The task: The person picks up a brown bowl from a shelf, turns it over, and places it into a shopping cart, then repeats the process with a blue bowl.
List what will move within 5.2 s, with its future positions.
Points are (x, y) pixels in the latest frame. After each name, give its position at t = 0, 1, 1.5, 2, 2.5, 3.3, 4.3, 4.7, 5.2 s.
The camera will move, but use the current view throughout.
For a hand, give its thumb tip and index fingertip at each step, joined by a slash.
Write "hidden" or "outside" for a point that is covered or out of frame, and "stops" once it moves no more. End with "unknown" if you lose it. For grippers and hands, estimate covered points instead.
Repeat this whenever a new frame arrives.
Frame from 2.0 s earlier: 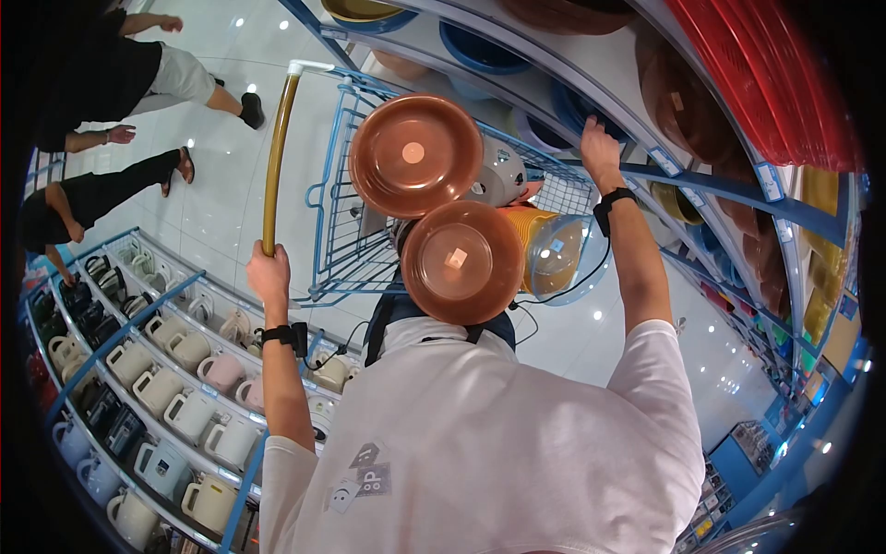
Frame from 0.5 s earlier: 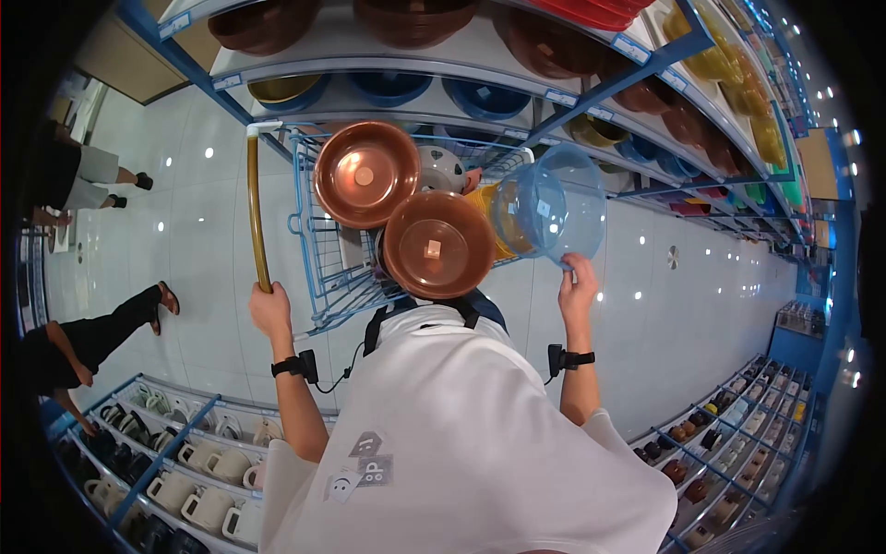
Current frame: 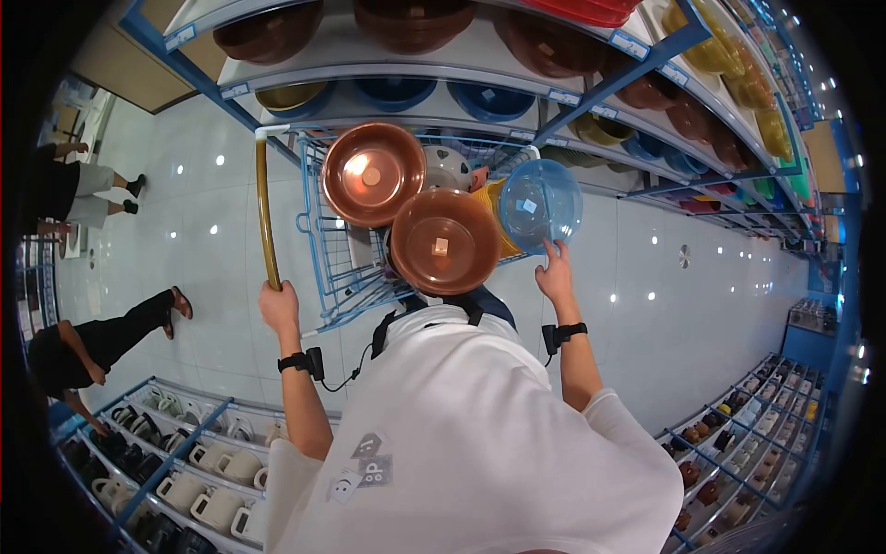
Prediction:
translucent blue plastic bowl: (491, 100) (491, 100) (491, 100) (490, 100) (485, 99) (480, 117) (537, 205) stops
right hand: (542, 264)/(546, 243) (494, 130)/(498, 131) (489, 116)/(488, 114) (490, 115)/(490, 114) (490, 106)/(495, 101) (497, 141)/(505, 137) (525, 263)/(527, 249) (525, 207)/(522, 205) (504, 118)/(500, 110)

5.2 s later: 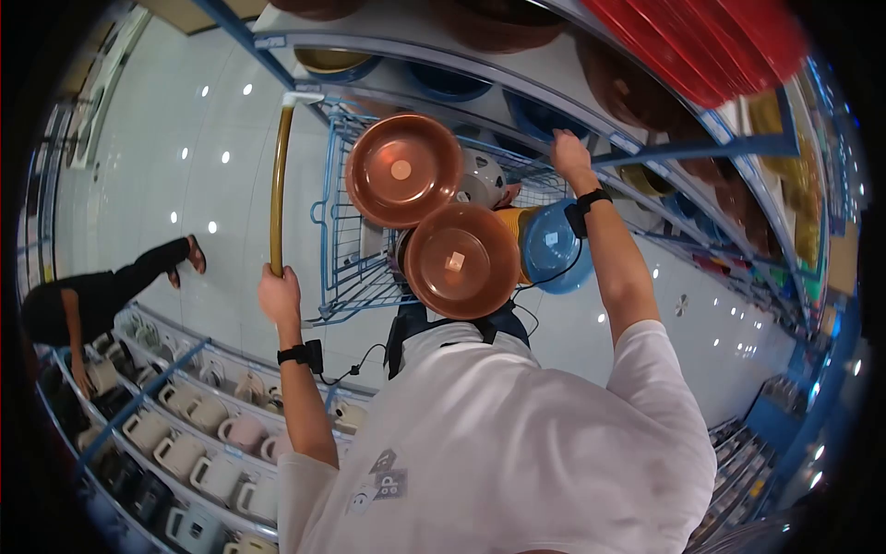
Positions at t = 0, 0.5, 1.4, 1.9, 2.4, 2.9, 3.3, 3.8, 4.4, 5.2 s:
translucent blue plastic bowl: (543, 118) (546, 118) (543, 120) (543, 119) (549, 124) (606, 211) (566, 249) stops
right hand: (558, 147)/(556, 137) (544, 135)/(546, 135) (543, 132)/(545, 129) (547, 126)/(547, 120) (557, 153)/(553, 146) (598, 291)/(599, 277) (541, 308)/(554, 290) (546, 265)/(551, 263) (556, 149)/(557, 143) (546, 137)/(543, 131)

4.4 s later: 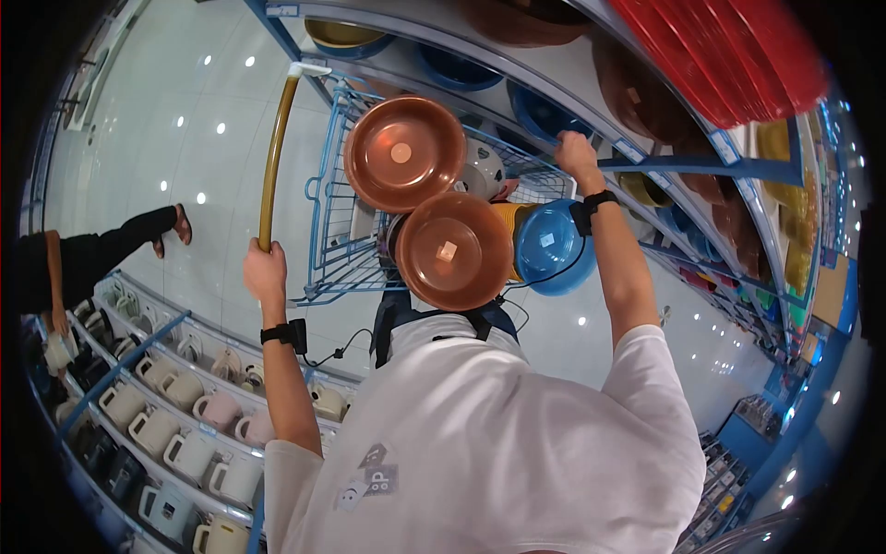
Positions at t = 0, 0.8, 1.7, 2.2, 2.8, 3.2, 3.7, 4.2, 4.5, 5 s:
translucent blue plastic bowl: (550, 115) (548, 114) (548, 112) (548, 109) (567, 141) (612, 227) (560, 246) stops
right hand: (561, 148)/(562, 142) (552, 136)/(549, 129) (550, 128)/(552, 120) (552, 120)/(561, 114) (577, 169)/(585, 173) (592, 287)/(597, 288) (528, 300)/(541, 282) (559, 212)/(565, 206) (567, 154)/(568, 150) (544, 133)/(545, 127)

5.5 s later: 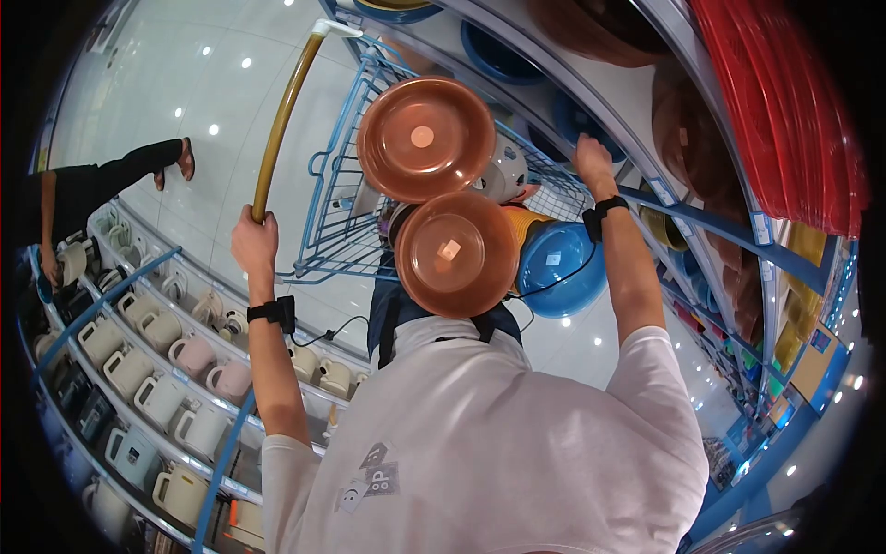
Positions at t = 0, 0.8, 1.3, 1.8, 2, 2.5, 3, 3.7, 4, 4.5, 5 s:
translucent blue plastic bowl: (586, 127) (587, 125) (596, 154) (618, 279) (568, 275) (562, 269) stops
right hand: (580, 150)/(583, 143) (595, 140)/(598, 140) (606, 201)/(608, 199) (578, 347)/(586, 339) (543, 339)/(555, 331) (575, 277)/(585, 271) (591, 181)/(596, 172) (579, 150)/(578, 142) stops

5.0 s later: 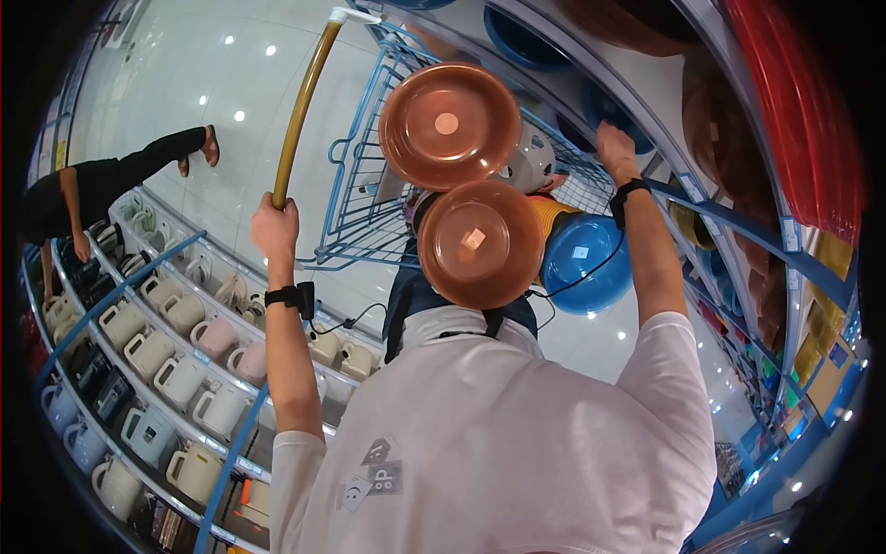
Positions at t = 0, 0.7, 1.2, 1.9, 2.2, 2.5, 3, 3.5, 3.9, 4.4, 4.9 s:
translucent blue plastic bowl: (615, 118) (617, 117) (617, 117) (616, 117) (619, 120) (616, 117) (615, 117) (616, 123) (621, 135) (645, 274) (589, 263)
right hand: (606, 137)/(604, 130) (608, 133)/(608, 124) (607, 134)/(606, 123) (607, 140)/(605, 130) (611, 142)/(610, 131) (608, 139)/(605, 130) (607, 132)/(606, 122) (624, 130)/(633, 130) (630, 172)/(641, 177) (604, 336)/(611, 336) (568, 300)/(579, 291)

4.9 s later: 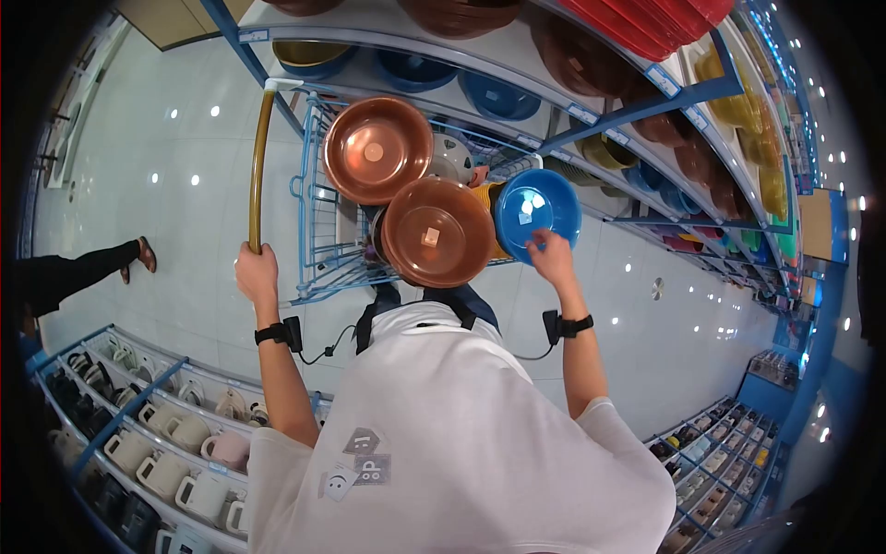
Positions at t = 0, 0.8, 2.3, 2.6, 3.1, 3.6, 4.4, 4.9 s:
right hand: (531, 243)/(537, 232) (509, 117)/(508, 113) (492, 117)/(494, 116) (493, 118)/(496, 115) (491, 118)/(492, 112) (494, 112)/(495, 106) (481, 107)/(485, 103) (482, 105)/(486, 92)

